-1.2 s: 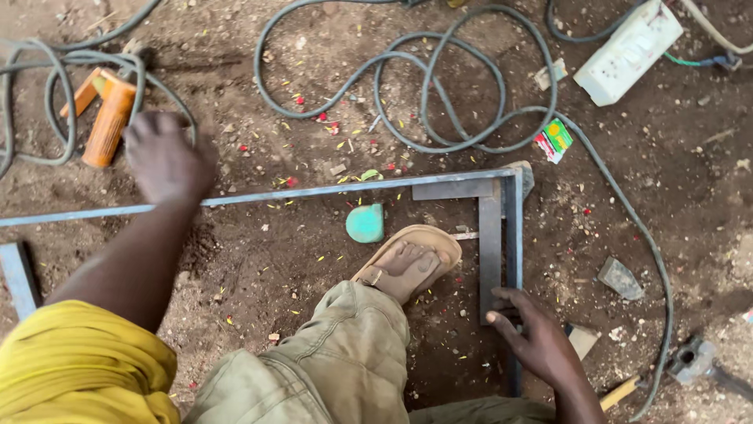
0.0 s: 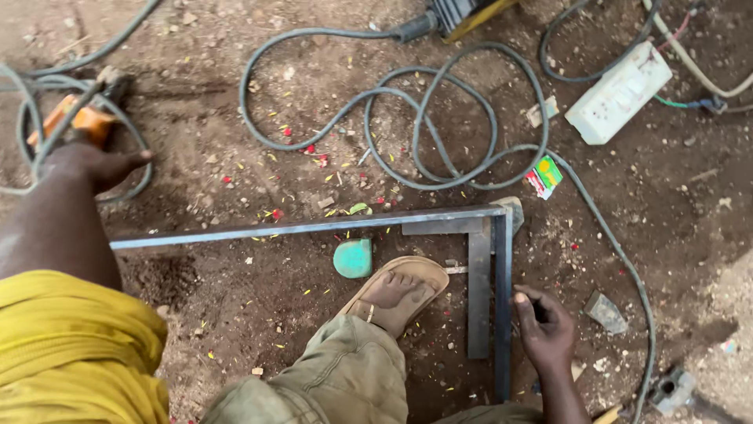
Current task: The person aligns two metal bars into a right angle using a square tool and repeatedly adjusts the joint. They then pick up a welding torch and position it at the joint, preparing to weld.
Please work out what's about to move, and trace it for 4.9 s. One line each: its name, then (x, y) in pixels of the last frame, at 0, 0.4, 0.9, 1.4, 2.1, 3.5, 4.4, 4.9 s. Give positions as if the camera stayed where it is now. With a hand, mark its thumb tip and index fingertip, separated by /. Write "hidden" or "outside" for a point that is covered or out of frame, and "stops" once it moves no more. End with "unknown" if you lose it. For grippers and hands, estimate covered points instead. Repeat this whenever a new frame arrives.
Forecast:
orange welding electrode holder with cable: (87, 118) (102, 114) (139, 125) (178, 93) (443, 208) (486, 273) (531, 299) (548, 321)
left hand: (152, 158)/(78, 129) (160, 141)/(85, 142) (198, 167)/(101, 120) (205, 134)/(142, 89) (435, 174)/(435, 199) (426, 252)/(436, 232) (550, 228)/(549, 211) (529, 249)/(533, 201)
right hand: (523, 301)/(521, 290) (524, 293)/(524, 287) (524, 299)/(524, 292) (536, 312)/(535, 304) (440, 329)/(452, 272) (484, 307)/(480, 292) (526, 361)/(522, 344) (556, 382)/(546, 360)

